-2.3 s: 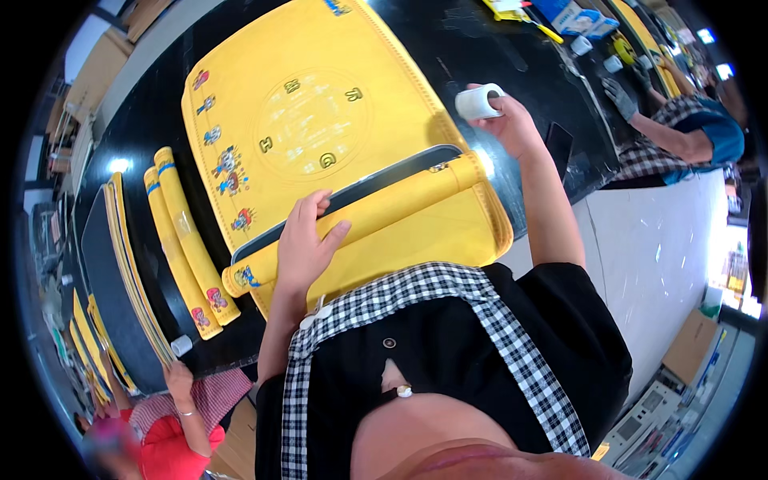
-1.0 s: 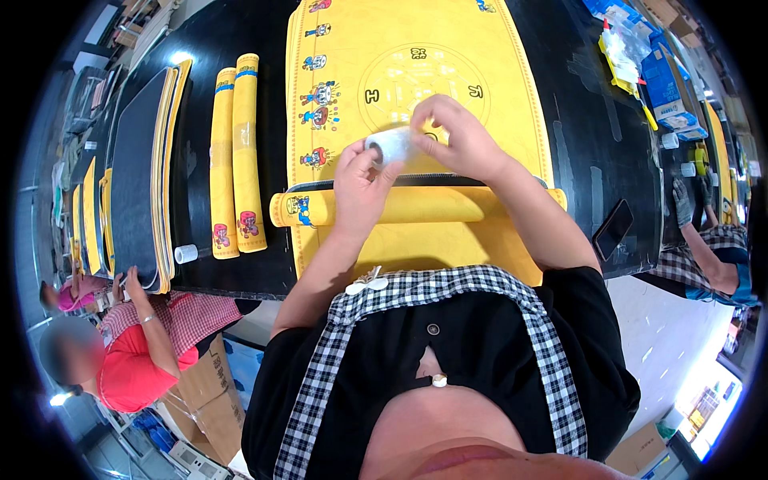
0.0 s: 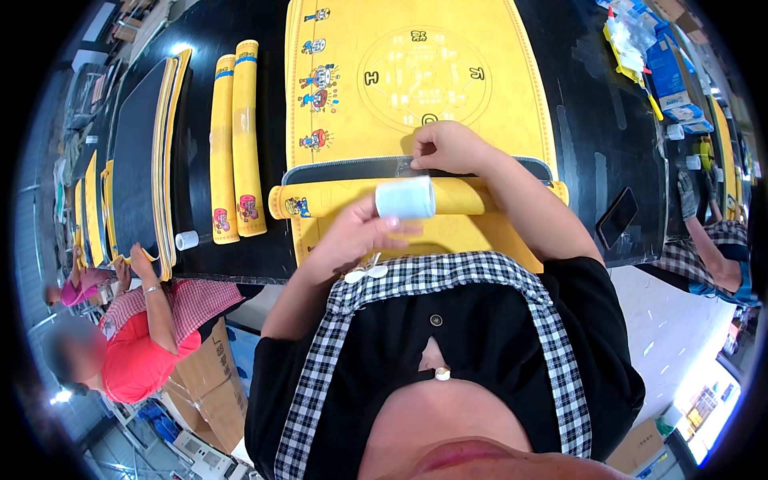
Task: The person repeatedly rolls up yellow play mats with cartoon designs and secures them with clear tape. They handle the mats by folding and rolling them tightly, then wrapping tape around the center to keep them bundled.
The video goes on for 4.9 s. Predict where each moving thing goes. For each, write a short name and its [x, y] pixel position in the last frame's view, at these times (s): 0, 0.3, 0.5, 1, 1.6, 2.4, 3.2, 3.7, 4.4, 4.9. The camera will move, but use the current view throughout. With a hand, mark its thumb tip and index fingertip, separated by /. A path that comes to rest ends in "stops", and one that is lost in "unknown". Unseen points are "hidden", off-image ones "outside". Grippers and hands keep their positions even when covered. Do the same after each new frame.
roll of clear tape: [404, 198] [408, 231] [407, 227] [403, 194] [411, 68] [408, 147] [415, 165] [441, 85] [496, 143] [408, 178]
yellow cartoon play mat: [418, 196] [419, 194] [419, 188] [417, 159] [419, 46] [427, 117] [429, 137] [434, 54] [430, 50] [303, 88]
left hand: [398, 219]/[406, 195] [381, 235]/[372, 220] [406, 183]/[397, 172] [399, 215]/[385, 192] [426, 82]/[416, 76] [416, 164]/[406, 147] [419, 194]/[413, 169] [449, 89]/[443, 82] [506, 172]/[501, 145] [310, 140]/[279, 109]
right hand: [414, 166]/[419, 157] [418, 176]/[422, 160] [418, 169]/[423, 153] [417, 205]/[436, 131] [447, 70]/[444, 37] [458, 110]/[460, 69] [455, 124]/[465, 85] [419, 67]/[444, 39] [430, 70]/[447, 42] [375, 125]/[327, 76]

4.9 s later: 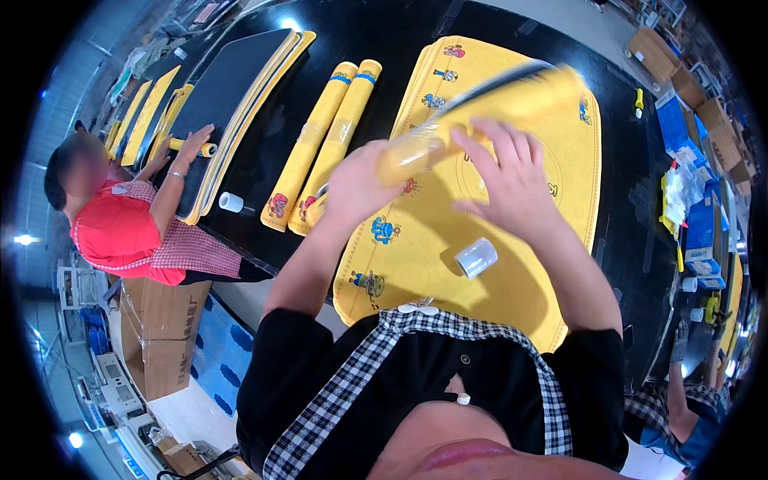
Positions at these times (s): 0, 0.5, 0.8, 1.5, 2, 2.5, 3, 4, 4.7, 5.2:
roll of clear tape: [476, 257] [559, 242] [608, 284] [591, 308] stops
yellow cartoon play mat: [430, 142] [286, 129] [292, 132] [288, 140] stops
yellow cartoon play mat: [480, 192] [480, 192] [480, 192] [533, 234] [574, 359] [535, 429] [595, 369] [505, 201] [514, 199] [504, 226]
left hand: [403, 183]/[390, 143] [284, 161]/[265, 145] [276, 168]/[268, 149] [355, 252]/[346, 229] [490, 327]/[507, 294] [419, 448]/[450, 459] [425, 329]/[436, 306] [390, 194]/[382, 184] [386, 193]/[380, 185] [382, 195]/[363, 183]
right hand: [467, 201]/[456, 145] [541, 252]/[566, 227] [596, 280]/[617, 278] [552, 313]/[573, 311] [596, 245]/[575, 231] [564, 252]/[545, 242] unknown

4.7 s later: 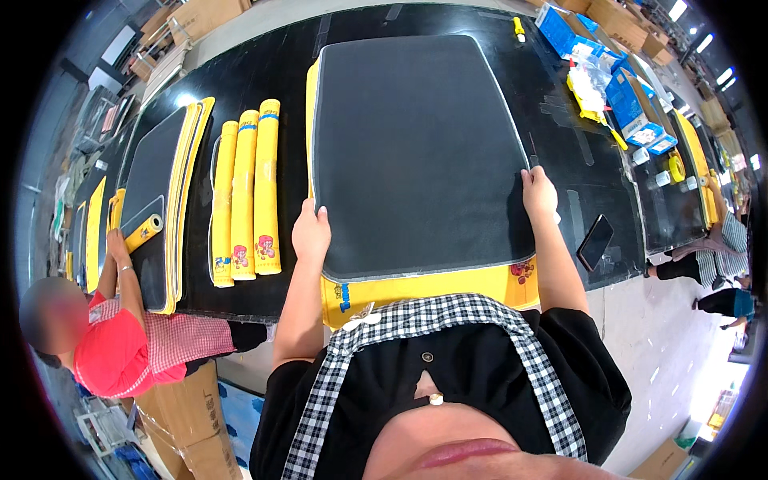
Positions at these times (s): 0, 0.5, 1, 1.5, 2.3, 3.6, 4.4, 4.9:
yellow cartoon play mat: [418, 150] [414, 157] [419, 167] [418, 160] [417, 168] [414, 125] [412, 131] [414, 158]
left hand: [322, 208]/[314, 204] [319, 212]/[298, 209] [395, 269]/[398, 258] [395, 254]/[403, 242] [410, 264]/[411, 251] [375, 226]/[362, 230] [372, 220]/[356, 225] [369, 230]/[359, 224]
right hand: [523, 170]/[532, 179] [518, 192]/[537, 180] [462, 261]/[461, 252] [451, 242]/[447, 237] [437, 257]/[438, 248] [465, 216]/[478, 217] [483, 207]/[496, 210] [477, 218]/[489, 211]

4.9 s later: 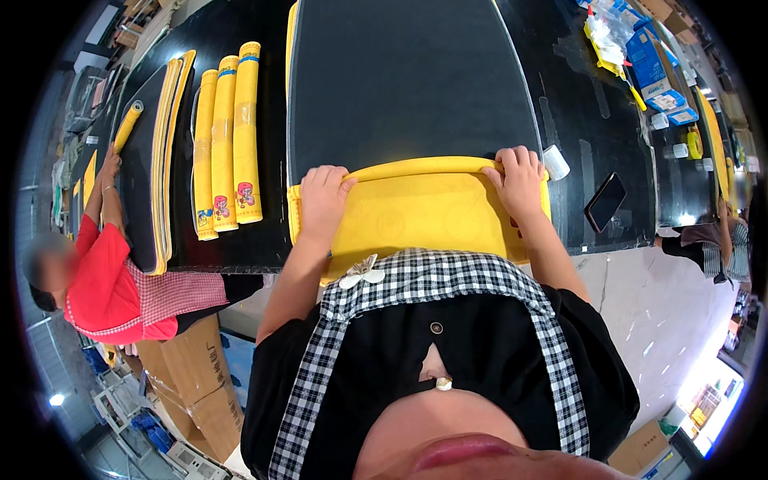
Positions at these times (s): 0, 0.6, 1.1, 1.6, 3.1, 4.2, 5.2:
yellow cartoon play mat: [410, 90] [423, 82] [421, 66] [418, 63] [398, 148] [406, 50] [414, 122]
left hand: [354, 178]/[342, 172] [344, 165]/[335, 157] [364, 128]/[357, 121] [372, 90]/[361, 86] [309, 175]/[266, 161] [385, 70]/[370, 36] [328, 122]/[314, 117]
right hand: [484, 168]/[500, 160] [468, 152]/[489, 143] [464, 98]/[481, 104] [451, 70]/[465, 73] [532, 144]/[546, 134] [417, 70]/[433, 37] [476, 124]/[505, 93]

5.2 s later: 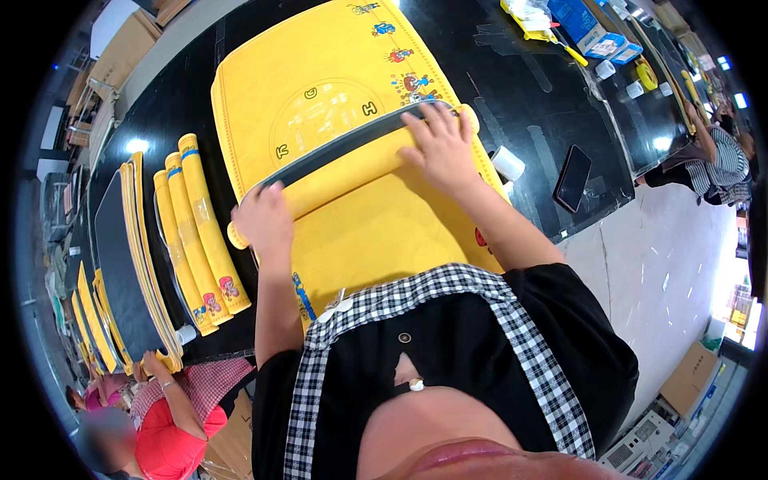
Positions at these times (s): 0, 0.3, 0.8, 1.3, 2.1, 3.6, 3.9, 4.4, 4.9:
roll of clear tape: [508, 164] [508, 164] [508, 164] [508, 164] [341, 187] [385, 253] [429, 243] [429, 243] [371, 156]
yellow cartoon play mat: [350, 169] [355, 179] [366, 201] [377, 202] [366, 213] [355, 225] [368, 216] [362, 193] [346, 144]
left hand: [283, 192]/[270, 190] [248, 231]/[239, 229] [248, 244]/[251, 245] [373, 222]/[363, 186] [365, 204]/[354, 174] [364, 270]/[362, 256] [353, 230]/[340, 216] [314, 230]/[302, 211] [342, 188]/[342, 180]
right hand: [404, 150]/[419, 113] [446, 138]/[478, 116] [459, 154]/[476, 144] [501, 156]/[509, 135] [358, 158]/[355, 170] [348, 200]/[349, 199] [353, 205]/[354, 204] [350, 247]/[349, 181] [322, 147]/[331, 103]

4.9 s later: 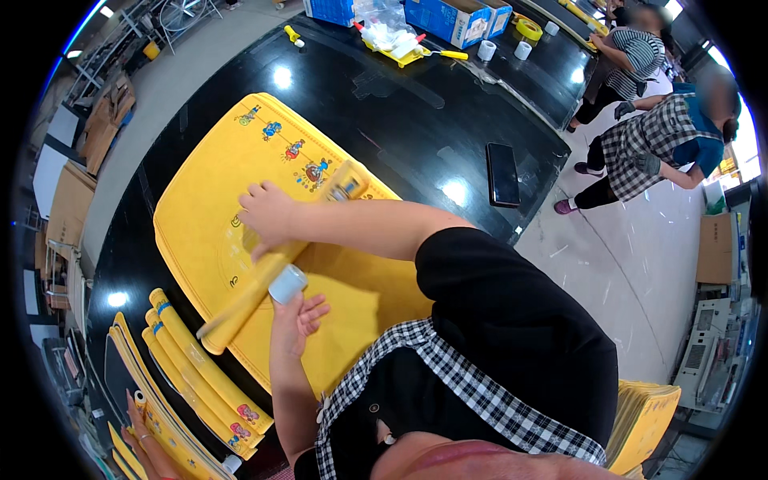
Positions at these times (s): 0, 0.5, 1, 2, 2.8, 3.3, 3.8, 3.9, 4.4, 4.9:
roll of clear tape: [287, 284] [266, 313] [295, 309] [268, 248] [323, 267] [279, 304] [301, 267] [328, 215] [416, 172] [415, 171]
yellow cartoon play mat: [282, 256] [273, 275] [290, 269] [278, 217] [267, 207] [191, 306] [176, 370] [177, 371] [185, 390] [185, 390]
left hand: [297, 294]/[296, 286] [282, 304]/[290, 299] [305, 303]/[305, 297] [280, 244]/[283, 236] [353, 285]/[329, 268] [245, 331]/[220, 326] [208, 399]/[188, 403] [210, 397]/[188, 403] [269, 384]/[263, 375] [292, 392]/[288, 391]
right hand: [264, 268]/[253, 224] [308, 276]/[286, 256] [315, 266]/[291, 239] [261, 242]/[260, 211] [276, 221]/[267, 191] [268, 303]/[227, 275] [316, 274]/[298, 252] [341, 226]/[331, 198] [416, 194]/[420, 165] [422, 222]/[426, 204]

